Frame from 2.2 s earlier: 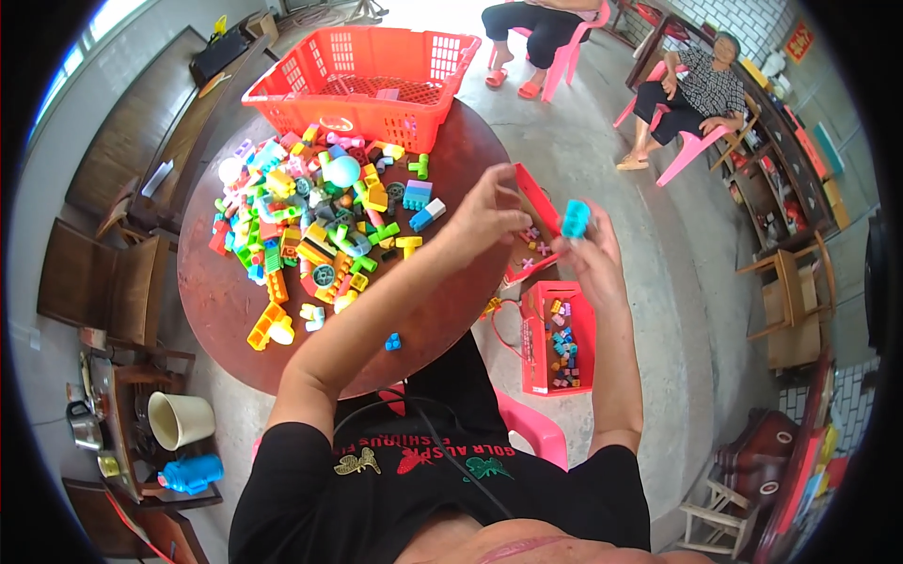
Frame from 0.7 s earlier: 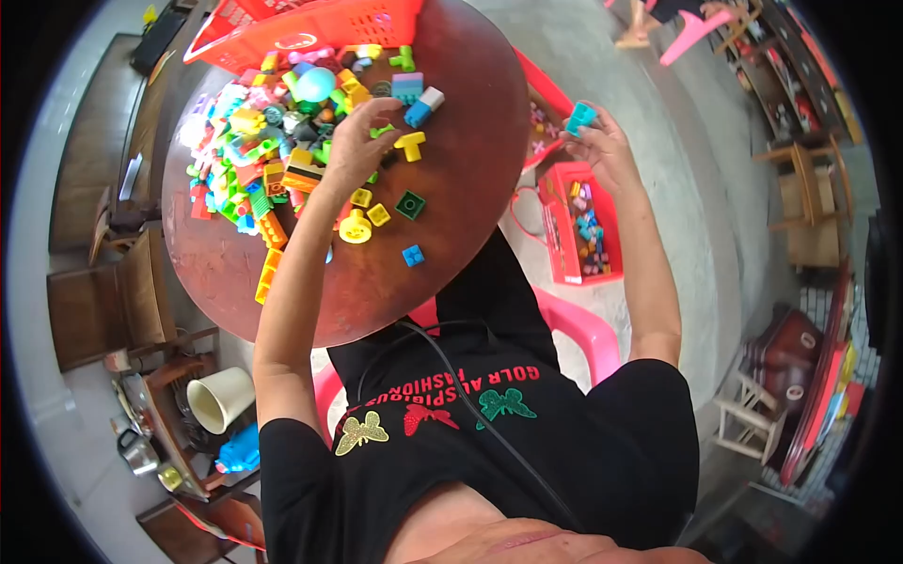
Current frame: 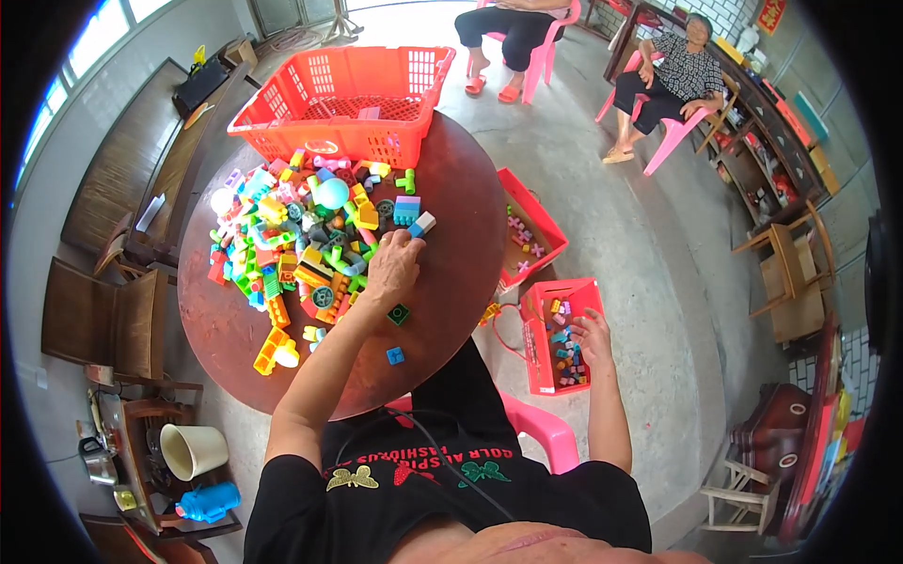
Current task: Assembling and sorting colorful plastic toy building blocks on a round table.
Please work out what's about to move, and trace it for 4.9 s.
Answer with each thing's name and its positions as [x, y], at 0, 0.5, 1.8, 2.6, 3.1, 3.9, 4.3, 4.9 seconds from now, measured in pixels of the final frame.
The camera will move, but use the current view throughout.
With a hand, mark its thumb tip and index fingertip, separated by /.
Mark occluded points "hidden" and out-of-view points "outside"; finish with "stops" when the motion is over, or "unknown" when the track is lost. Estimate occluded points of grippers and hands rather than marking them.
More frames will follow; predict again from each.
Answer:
round yellow toy piece: hidden hidden [411, 258] [403, 289] stops
wide turquoise block: [406, 216] [406, 216] [406, 216] [375, 214] [402, 238] [423, 239] [421, 271] [424, 234]
lavender block: [408, 203] [408, 203] [408, 203] [390, 207] [418, 235] [439, 233] [437, 257] [458, 227]
left hand: [414, 262]/[421, 246] [407, 264]/[412, 250] [369, 216]/[374, 202] [387, 206]/[379, 201] [412, 235]/[411, 234] [414, 222]/[423, 228] [431, 254]/[436, 257] [428, 217]/[440, 227]
right hand: [583, 318]/[585, 308] [475, 178]/[467, 165] [409, 264]/[415, 242] [393, 220]/[404, 207] [414, 245]/[412, 234] [430, 243]/[434, 229] [425, 269]/[431, 251] [473, 222]/[461, 205]

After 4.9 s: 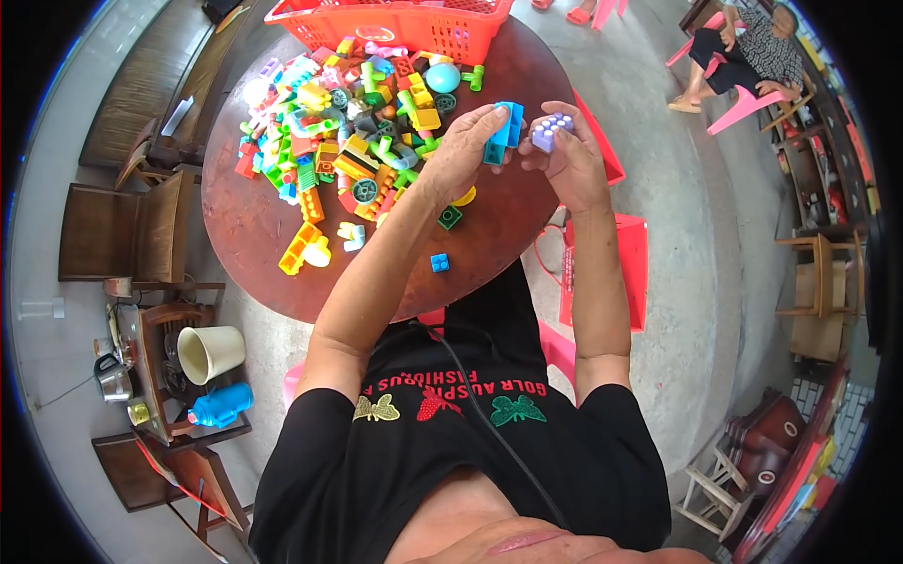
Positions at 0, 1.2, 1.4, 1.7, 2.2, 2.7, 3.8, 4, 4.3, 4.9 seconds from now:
wide turquoise block: [502, 133] [664, 267] hidden hidden hidden hidden hidden hidden hidden hidden
lavender block: [550, 131] [670, 306] [635, 296] hidden hidden hidden hidden hidden hidden hidden
light blue bent pipe piece: hidden hidden hidden hidden hidden [407, 146] [429, 249] [432, 266] [436, 272] [558, 177]
green pipe connector: hidden hidden hidden hidden hidden [387, 146] [403, 222] [405, 237] [407, 236] [383, 176]
cream tube piece: hidden hidden hidden hidden hidden hidden [415, 261] [417, 277] [417, 282] [416, 194]
left hand: [512, 114]/[521, 128] [659, 286]/[667, 249] [650, 267]/[652, 240] [619, 238]/[622, 220] [368, 154]/[370, 133] [392, 157]/[390, 127] [418, 229]/[409, 213] [422, 248]/[410, 239] [427, 251]/[425, 254] [394, 181]/[394, 173]
right hand: [561, 131]/[548, 110] [654, 307]/[672, 294] [653, 312]/[671, 301] [637, 277]/[650, 258] [484, 174]/[476, 148] [397, 150]/[408, 136] [405, 209]/[428, 217] [407, 230]/[429, 239] [417, 232]/[443, 244] [547, 164]/[553, 160]

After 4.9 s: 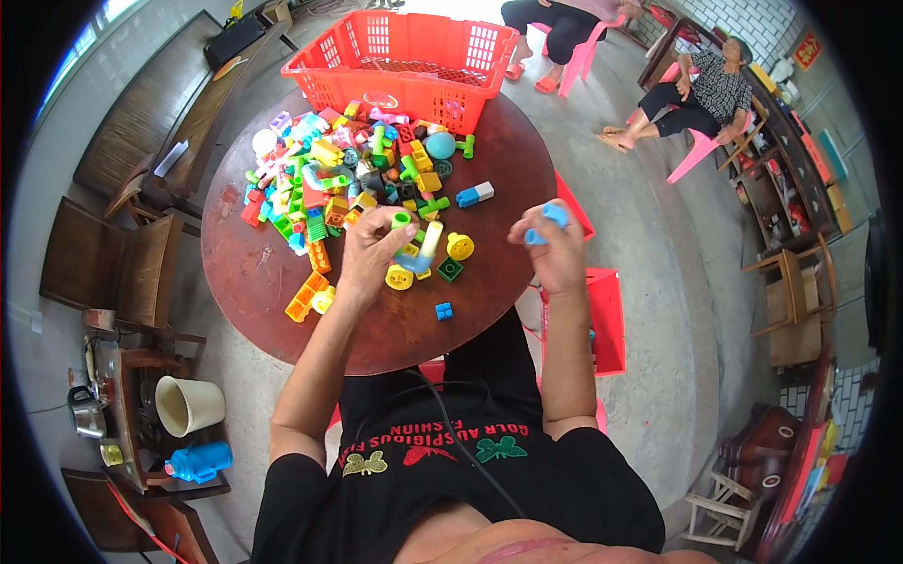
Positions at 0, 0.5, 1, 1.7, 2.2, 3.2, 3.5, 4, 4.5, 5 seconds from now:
light blue bent pipe piece: [547, 223] [491, 211] [498, 263] [478, 221] [449, 243] [448, 259] [451, 256] [465, 264] [604, 208] [573, 206]
green pipe connector: [402, 223] [446, 218] [442, 274] [429, 254] [395, 237] [407, 253] [400, 257] [409, 264] [524, 226] [518, 224]
cream tube piece: [430, 240] [458, 202] [452, 264] [462, 194] [418, 250] [422, 253] [413, 258] [419, 278] [534, 226] [531, 225]
left hand: [413, 228]/[411, 221] [450, 219]/[443, 209] [426, 253]/[426, 263] [433, 224]/[424, 218] [413, 235]/[418, 233] [436, 270]/[428, 253] [434, 266]/[429, 250] [444, 279]/[444, 268] [540, 223]/[539, 212] [524, 209]/[526, 205]
right hand: [539, 212]/[543, 209] [467, 225]/[477, 200] [491, 263]/[498, 238] [468, 221]/[468, 209] [438, 248]/[440, 238] [439, 276]/[438, 255] [445, 273]/[447, 251] [461, 277]/[460, 257] [602, 215]/[607, 197] [575, 214]/[575, 195]

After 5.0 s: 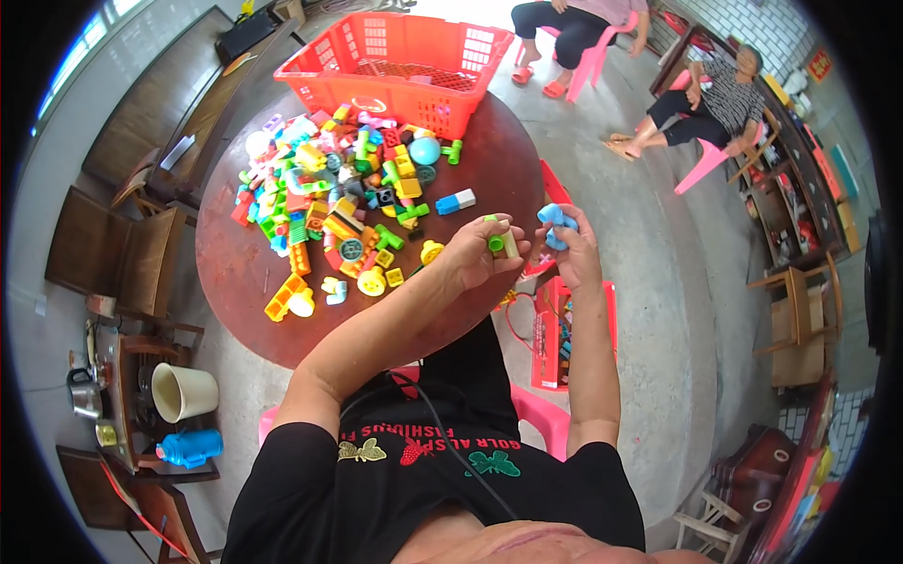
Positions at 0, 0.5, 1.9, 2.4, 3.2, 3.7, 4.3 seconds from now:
light blue bent pipe piece: [556, 223] [515, 230] [513, 233] [512, 227] [473, 171] [478, 59] [472, 31]
green pipe connector: [495, 240] [467, 249] [468, 252] [469, 249] [436, 202] [309, 111] [345, 77]
cream tube piece: [509, 241] [480, 249] [483, 253] [483, 249] [451, 200] [320, 99] [361, 75]
left hand: [502, 225]/[506, 220] [475, 228]/[487, 228] [482, 240]/[492, 233] [476, 239]/[489, 231] [448, 183]/[458, 174] [319, 86]/[327, 78] [357, 65]/[364, 61]
right hand: [558, 231]/[560, 211] [515, 236]/[515, 214] [506, 234]/[510, 220] [505, 230]/[507, 215] [466, 173]/[465, 159] [459, 58]/[467, 46] [480, 45]/[488, 30]

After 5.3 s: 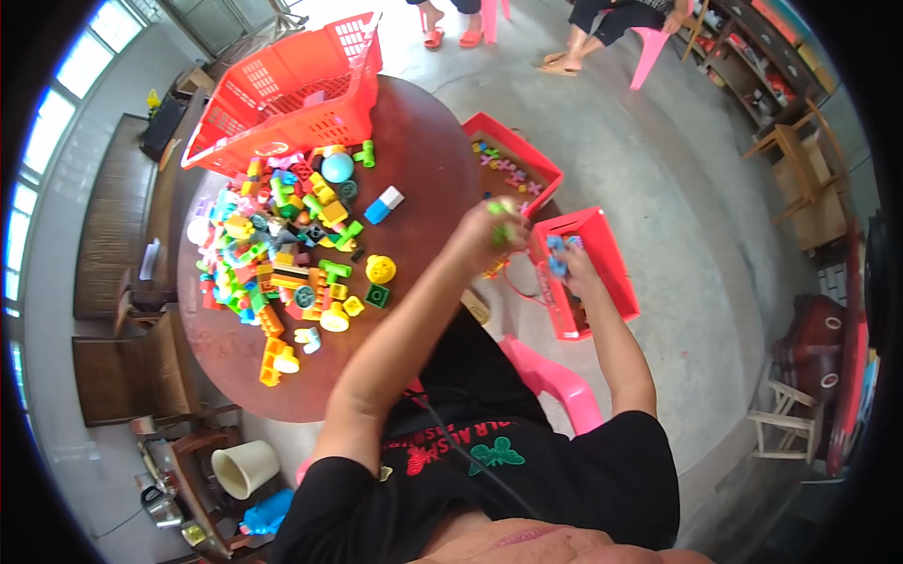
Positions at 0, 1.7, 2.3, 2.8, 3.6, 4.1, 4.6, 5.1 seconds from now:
light blue bent pipe piece: [560, 252] [531, 206] hidden hidden hidden hidden hidden hidden
green pipe connector: [499, 223] [529, 179] hidden hidden hidden hidden hidden hidden
yellow block: hidden hidden hidden hidden [352, 261] [336, 289] [328, 330] [328, 330]
blue block stack: [377, 211] [377, 211] [377, 211] [377, 211] [377, 211] [375, 214] [375, 214] [306, 273]
white block: [391, 197] [391, 197] [391, 197] [391, 197] [391, 197] [388, 201] [392, 217] [335, 283]
left hand: [506, 211]/[508, 205] [534, 148]/[508, 142] [365, 138]/[367, 117] [242, 287]/[239, 271] [360, 265]/[352, 244] [327, 283]/[331, 266] [334, 293]/[331, 288] [313, 279]/[317, 273]
right hand: [550, 243]/[549, 232] [537, 200]/[545, 192] [436, 181]/[431, 166] [323, 235]/[315, 210] [358, 257]/[358, 251] [408, 222]/[384, 193] [386, 219]/[384, 205] [335, 291]/[333, 280]

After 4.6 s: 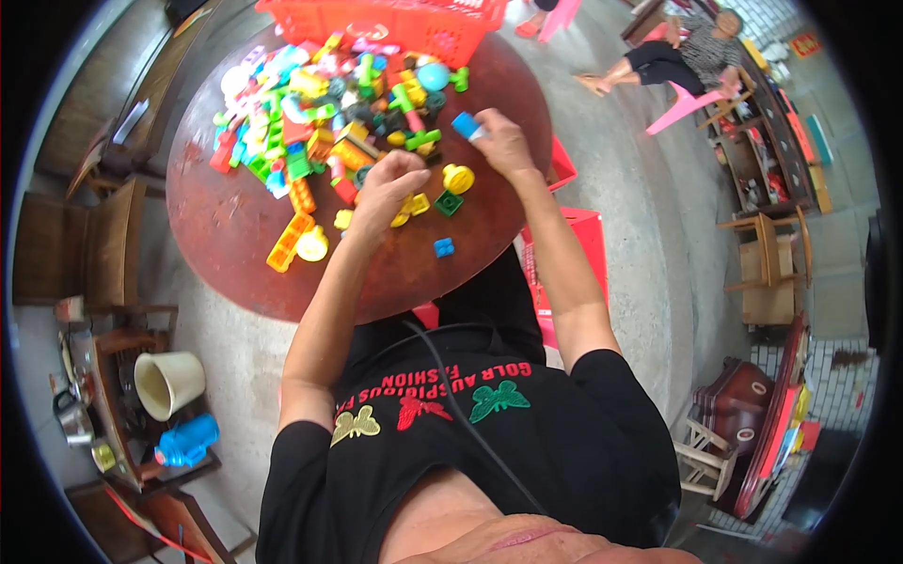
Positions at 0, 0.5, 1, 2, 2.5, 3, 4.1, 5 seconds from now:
blue block stack: [466, 125] [405, 141] [402, 162] [441, 187] [430, 183] [421, 180] [425, 170] [485, 128]
white block: [480, 135] [428, 165] [450, 169] [471, 182] [441, 172] [452, 177] [462, 171] [544, 123]
left hand: [427, 173]/[421, 168] [418, 150]/[417, 147] [406, 164]/[406, 152] [443, 182]/[443, 184] [424, 171]/[425, 173] [447, 188]/[444, 183] [451, 167]/[450, 170] [514, 135]/[504, 137]
right hand: [476, 134]/[479, 122] [430, 171]/[427, 162] [462, 172]/[447, 159] [448, 201]/[454, 187] [421, 197]/[434, 159] [445, 198]/[458, 170] [469, 166]/[452, 159] [544, 123]/[531, 111]

